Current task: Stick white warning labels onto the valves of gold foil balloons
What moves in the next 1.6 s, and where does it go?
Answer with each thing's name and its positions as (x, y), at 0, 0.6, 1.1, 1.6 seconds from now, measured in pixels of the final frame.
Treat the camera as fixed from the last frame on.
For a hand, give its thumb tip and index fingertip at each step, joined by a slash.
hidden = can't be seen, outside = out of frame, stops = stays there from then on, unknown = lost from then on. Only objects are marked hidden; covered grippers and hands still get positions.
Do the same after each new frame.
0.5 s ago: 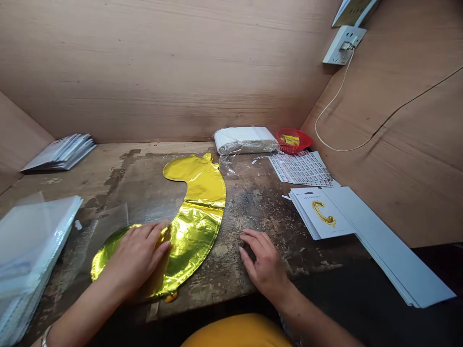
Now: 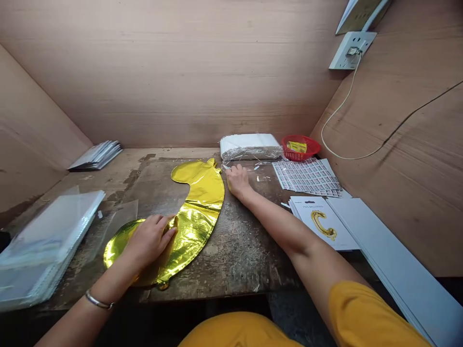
left hand: (174, 227)/(174, 217) (223, 166)/(221, 160) (238, 153)/(235, 148) (237, 150)/(233, 147)
right hand: (226, 176)/(227, 173) (234, 174)/(237, 170) (242, 161)/(241, 152) (233, 155)/(230, 147)

